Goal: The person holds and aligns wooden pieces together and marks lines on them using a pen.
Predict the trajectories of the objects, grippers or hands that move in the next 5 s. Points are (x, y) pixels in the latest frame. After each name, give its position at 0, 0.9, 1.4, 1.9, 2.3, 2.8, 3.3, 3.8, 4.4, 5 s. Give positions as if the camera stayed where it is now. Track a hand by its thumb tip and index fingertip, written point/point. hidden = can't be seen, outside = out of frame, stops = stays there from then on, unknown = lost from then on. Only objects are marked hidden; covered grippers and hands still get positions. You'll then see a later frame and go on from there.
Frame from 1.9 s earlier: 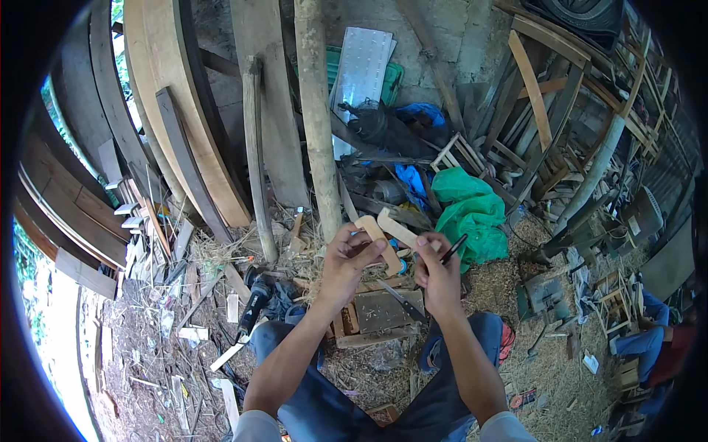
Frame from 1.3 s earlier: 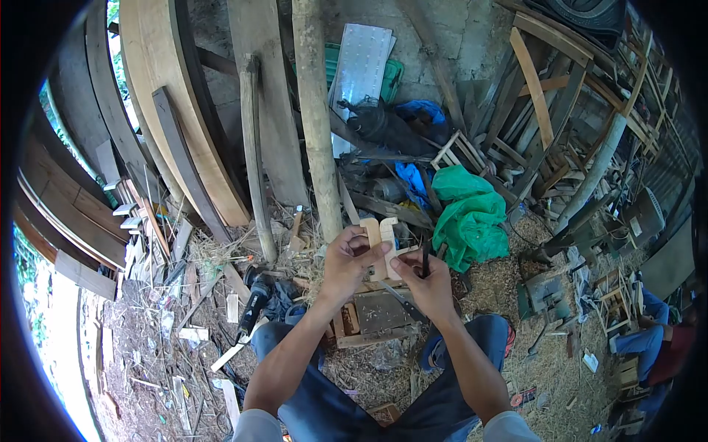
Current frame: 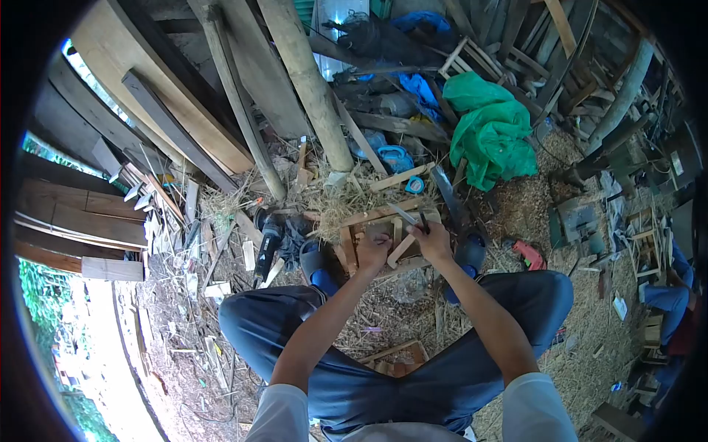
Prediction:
black pen: (424, 222) (410, 210) (400, 192) (431, 171) (428, 170) (412, 184) (428, 163) (430, 164) (437, 159) (440, 163)
pale wooden handle piece: (402, 249) (398, 244) (382, 236) (394, 209) (403, 224) (387, 193) (395, 175) (394, 171) (395, 164) (398, 165)
tan wooden handle piece: hidden (361, 245) (352, 227) (374, 207) (383, 220) (352, 195) (350, 148) (375, 148) (369, 150) (371, 155)
left hand: (388, 240)/(386, 240) (359, 241)/(362, 230) (361, 215)/(357, 202) (391, 193)/(386, 179) (398, 206)/(392, 191) (367, 181)/(360, 168) (334, 167)/(339, 161) (362, 173)/(361, 163) (353, 173)/(355, 160) (364, 181)/(361, 162)
right hand: (408, 227)/(418, 230) (397, 218)/(404, 226) (384, 208)/(390, 211) (407, 176)/(403, 178) (402, 184)/(402, 184) (390, 197)/(395, 191) (400, 179)/(410, 164) (398, 170)/(407, 161) (405, 163)/(412, 161) (401, 168)/(415, 152)

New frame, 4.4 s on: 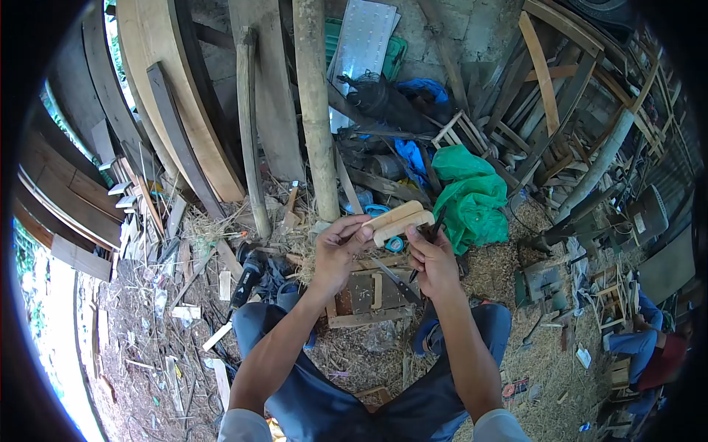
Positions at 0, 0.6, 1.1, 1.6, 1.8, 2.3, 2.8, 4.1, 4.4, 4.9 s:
black pen: (437, 227) (438, 230) (401, 249) (429, 230) (423, 234) (410, 232) (416, 233) (434, 231) (437, 229) (432, 220)
pale wooden handle piece: (403, 227) (404, 227) (368, 244) (374, 242) (383, 252) (364, 233) (363, 224) (371, 222) stops
tan wooden handle piece: (393, 214) (395, 219) (377, 236) (386, 237) (383, 238) (369, 226) (363, 234) (371, 230) stops
left hand: (367, 229)/(368, 218) (376, 237)/(373, 220) (364, 228)/(353, 208) (376, 244)/(375, 234) (382, 263)/(380, 253) (356, 225)/(345, 206) (335, 218)/(334, 207) (342, 227)/(339, 222) (345, 225)/(343, 224) (345, 221)/(342, 214)
right hand: (412, 227)/(415, 226) (409, 230)/(417, 218) (380, 262)/(384, 250) (406, 233)/(406, 228) (401, 239)/(404, 236) (393, 236)/(390, 240) (399, 233)/(392, 234) (405, 231)/(407, 230) (407, 229)/(409, 226) (401, 228)/(405, 219)

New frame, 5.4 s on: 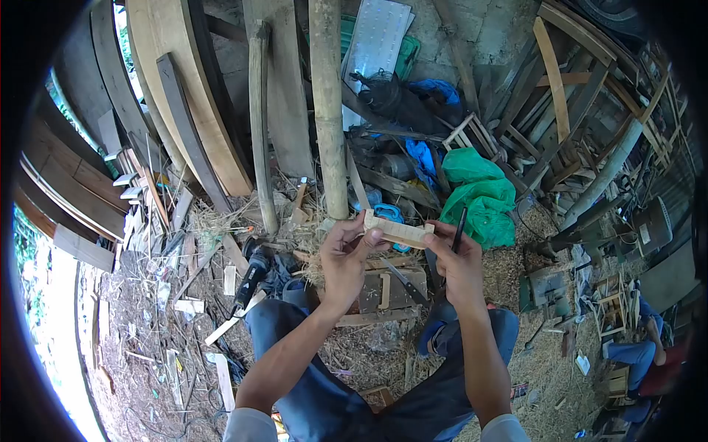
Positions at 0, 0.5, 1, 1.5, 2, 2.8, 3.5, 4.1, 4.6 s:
black pen: (459, 231) (472, 235) (472, 242) (465, 238) (462, 235) (459, 230) (461, 231) (473, 232) (469, 232)
tan wooden handle piece: (397, 240) (402, 217) (401, 217) (395, 232) (395, 229) (396, 232) (395, 231) (403, 217) (399, 217)
left hand: (376, 231)/(368, 218) (373, 231)/(363, 222) (372, 233)/(365, 227) (363, 229)/(360, 217) (362, 221)/(363, 221) (361, 222)/(363, 220) (361, 220)/(364, 221) (370, 232)/(365, 228) (365, 226)/(358, 211)
right hand: (427, 238)/(429, 224) (433, 231)/(439, 220) (432, 237)/(438, 229) (430, 230)/(432, 223) (428, 232)/(433, 221) (433, 225)/(434, 209) (433, 226)/(434, 210) (441, 224)/(441, 214) (436, 226)/(437, 219)

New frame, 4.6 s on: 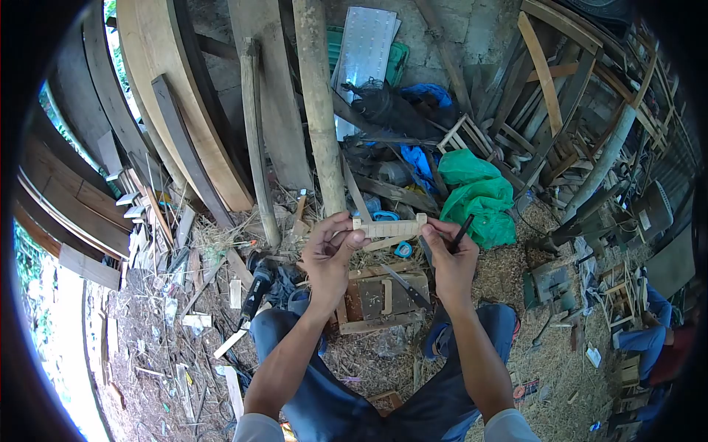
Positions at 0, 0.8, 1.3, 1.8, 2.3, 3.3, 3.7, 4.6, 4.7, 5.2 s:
black pen: (460, 233) (448, 232) (446, 236) (446, 234) (440, 232) (419, 247) (427, 244) (452, 262) (452, 269) (449, 268)
pale wooden handle piece: (389, 229) (385, 230) (390, 237) (387, 233) (382, 232) (368, 238) (373, 237) (356, 235) stops
tan wooden handle piece: (389, 223) (385, 225) (387, 227) (386, 225) (382, 238) (373, 229) (376, 229) (362, 226) stops
left hand: (357, 233)/(350, 219) (352, 229)/(349, 210) (372, 245)/(363, 226) (369, 242)/(361, 223) (361, 230)/(353, 213) (360, 231)/(361, 219) (364, 234)/(361, 221) (374, 240)/(368, 227) stops
right hand: (427, 229)/(427, 222) (415, 235)/(417, 220) (420, 233)/(422, 216) (415, 234)/(420, 216) (410, 237)/(413, 228) (393, 259)/(400, 244) (399, 253)/(404, 241) (424, 243)/(420, 229) (417, 248)/(417, 234) (406, 255)/(411, 248)

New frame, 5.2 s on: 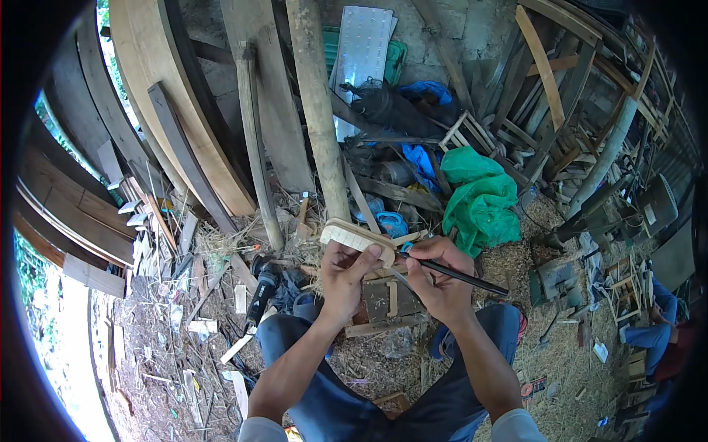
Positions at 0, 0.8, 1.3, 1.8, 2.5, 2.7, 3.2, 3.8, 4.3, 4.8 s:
tan wooden handle piece: (361, 231) (360, 233) (360, 233) (367, 234) (365, 233) (365, 233) (372, 233) stops
left hand: (374, 248)/(368, 231) (374, 250)/(368, 234) (375, 250)/(366, 234) (381, 253)/(373, 236) (382, 254)/(376, 236) (382, 255)/(376, 239) (387, 255)/(382, 238) (391, 261)/(385, 236) stops

